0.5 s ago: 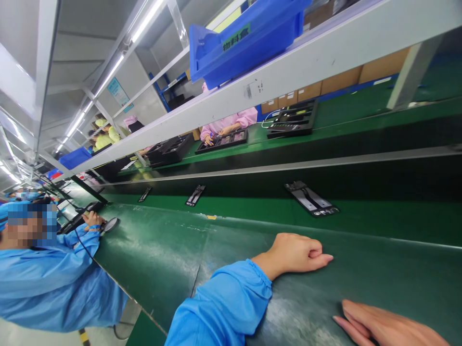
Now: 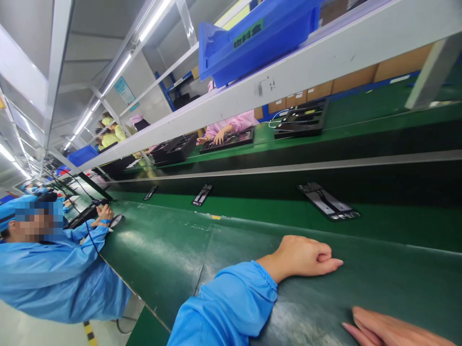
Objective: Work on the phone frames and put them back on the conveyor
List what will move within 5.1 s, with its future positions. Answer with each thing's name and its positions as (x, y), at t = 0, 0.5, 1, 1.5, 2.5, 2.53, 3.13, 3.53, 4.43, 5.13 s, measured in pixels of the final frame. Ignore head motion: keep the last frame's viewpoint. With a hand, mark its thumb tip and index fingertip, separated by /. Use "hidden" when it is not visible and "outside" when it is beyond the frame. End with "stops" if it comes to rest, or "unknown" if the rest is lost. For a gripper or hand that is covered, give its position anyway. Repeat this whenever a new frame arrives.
black phone frame with flex cable: (202, 194) (202, 194) (217, 192) (295, 198) (443, 252) (447, 254) outside outside outside outside
white backing strip: hidden hidden hidden hidden (366, 301) (367, 300) outside hidden hidden hidden
left hand: (341, 267)/(315, 261) (338, 263)/(316, 262) (236, 194)/(232, 189) (292, 212)/(277, 209) (361, 259)/(354, 254) (363, 261)/(356, 255) (376, 263)/(346, 242) (367, 260)/(338, 239) (398, 282)/(358, 250) (399, 283)/(370, 255)

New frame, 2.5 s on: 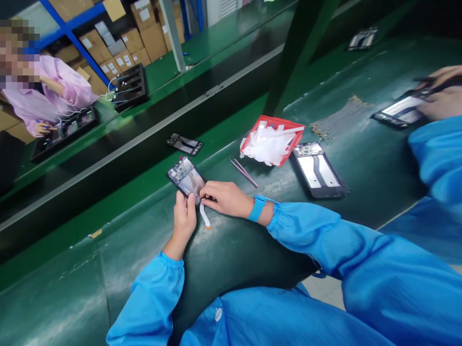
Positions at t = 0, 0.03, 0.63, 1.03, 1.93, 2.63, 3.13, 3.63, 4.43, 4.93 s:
black phone frame with flex cable: (188, 181) (189, 181) (198, 181) (205, 180) (217, 192) (209, 196) (207, 197) (213, 185) (216, 191) (206, 197)
white backing strip: (204, 215) (204, 215) (224, 153) hidden hidden hidden hidden hidden hidden hidden
left hand: (192, 193)/(191, 191) (194, 194)/(192, 191) (197, 191)/(187, 185) (193, 193)/(182, 188) (204, 196)/(190, 188) (204, 196)/(195, 187) (197, 193)/(190, 188) (188, 189)/(179, 183) (201, 198)/(191, 192) (191, 191)/(184, 189)
right hand: (204, 199)/(202, 198) (204, 199)/(203, 198) (233, 147)/(235, 149) (207, 194)/(196, 191) (207, 196)/(202, 192) (209, 198)/(204, 193) (209, 198)/(201, 196) (218, 177)/(213, 164) (200, 193)/(209, 167) (217, 184)/(207, 176)

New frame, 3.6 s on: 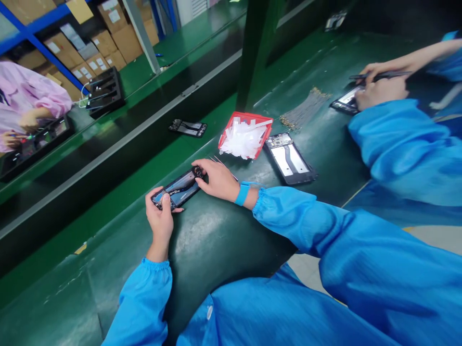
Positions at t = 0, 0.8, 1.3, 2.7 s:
black phone frame with flex cable: (180, 189) (186, 193) (182, 198) (191, 218)
left hand: (169, 193)/(161, 189) (183, 201)/(173, 196) (172, 195)/(166, 194) (188, 204)/(182, 198)
right hand: (198, 178)/(192, 166) (182, 196)/(188, 169) (198, 185)/(187, 179) (191, 205)/(179, 190)

